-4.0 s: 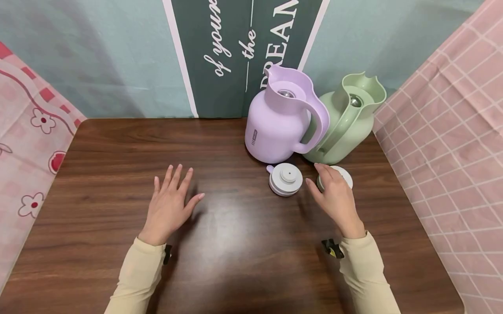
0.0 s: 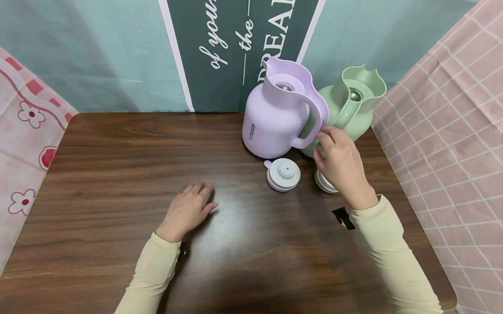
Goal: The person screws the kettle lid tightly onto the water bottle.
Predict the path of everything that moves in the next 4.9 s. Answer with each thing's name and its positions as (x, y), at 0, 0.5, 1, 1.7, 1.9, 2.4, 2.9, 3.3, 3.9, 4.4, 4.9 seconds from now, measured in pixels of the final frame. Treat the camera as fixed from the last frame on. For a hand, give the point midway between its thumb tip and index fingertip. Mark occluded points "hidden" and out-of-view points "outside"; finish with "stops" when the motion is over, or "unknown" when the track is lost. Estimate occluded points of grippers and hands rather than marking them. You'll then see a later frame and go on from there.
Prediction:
purple thermos kettle: (277, 111) (277, 111) (277, 111) (277, 110) (277, 110) (277, 110) (277, 111) (277, 111) (274, 111) (267, 110) (255, 115)
right hand: (325, 141) (337, 117) (327, 114) (324, 109) (323, 109) (320, 114) (316, 116) (314, 117) (307, 117) (296, 118) (282, 124)

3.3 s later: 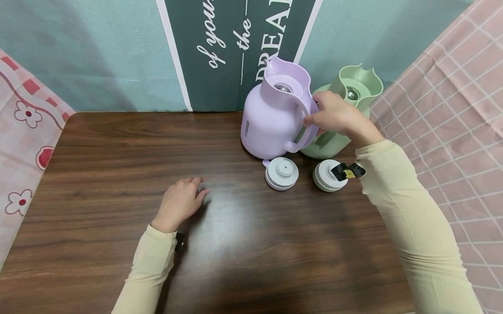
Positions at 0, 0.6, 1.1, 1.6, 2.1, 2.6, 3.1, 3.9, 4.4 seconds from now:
purple thermos kettle: (275, 110) (273, 110) (265, 109) (253, 114) (239, 125) (227, 134) (226, 139) (217, 144) (207, 144)
left hand: (208, 187) (205, 182) (205, 177) (208, 173) (207, 166) (205, 165) (204, 162) (195, 167) (186, 169)
right hand: (312, 116) (305, 117) (294, 117) (280, 123) (263, 138) (246, 153) (240, 160) (224, 168) (210, 168)

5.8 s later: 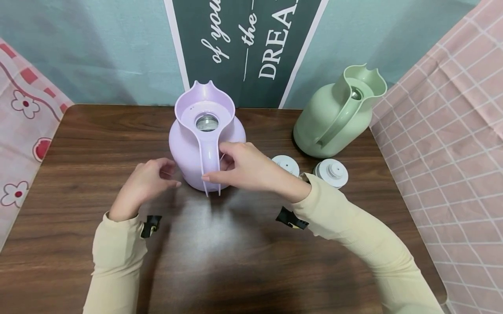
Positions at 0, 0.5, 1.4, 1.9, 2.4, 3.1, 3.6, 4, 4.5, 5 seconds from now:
left hand: (180, 176) (197, 188) (216, 197) stops
right hand: (213, 173) (243, 165) (290, 162) (293, 161) (296, 162) (288, 161) (281, 163) (282, 161) (281, 165) (279, 166)

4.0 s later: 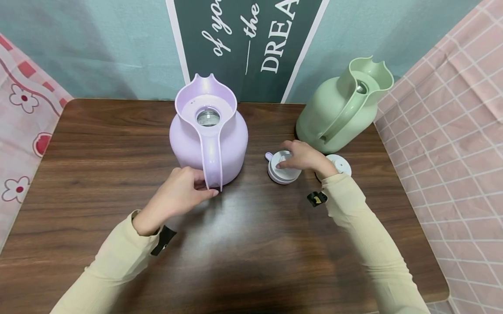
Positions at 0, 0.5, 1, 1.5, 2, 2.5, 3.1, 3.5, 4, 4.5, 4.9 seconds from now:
white and purple kettle lid: (284, 167) (284, 167) (283, 167) (283, 166) (283, 162) (279, 159) (279, 157) (283, 151) (287, 139) (283, 115) hidden
right hand: (284, 158) (283, 161) (281, 162) (283, 160) (284, 155) (281, 152) (283, 150) (288, 143) (293, 130) (288, 104) unknown

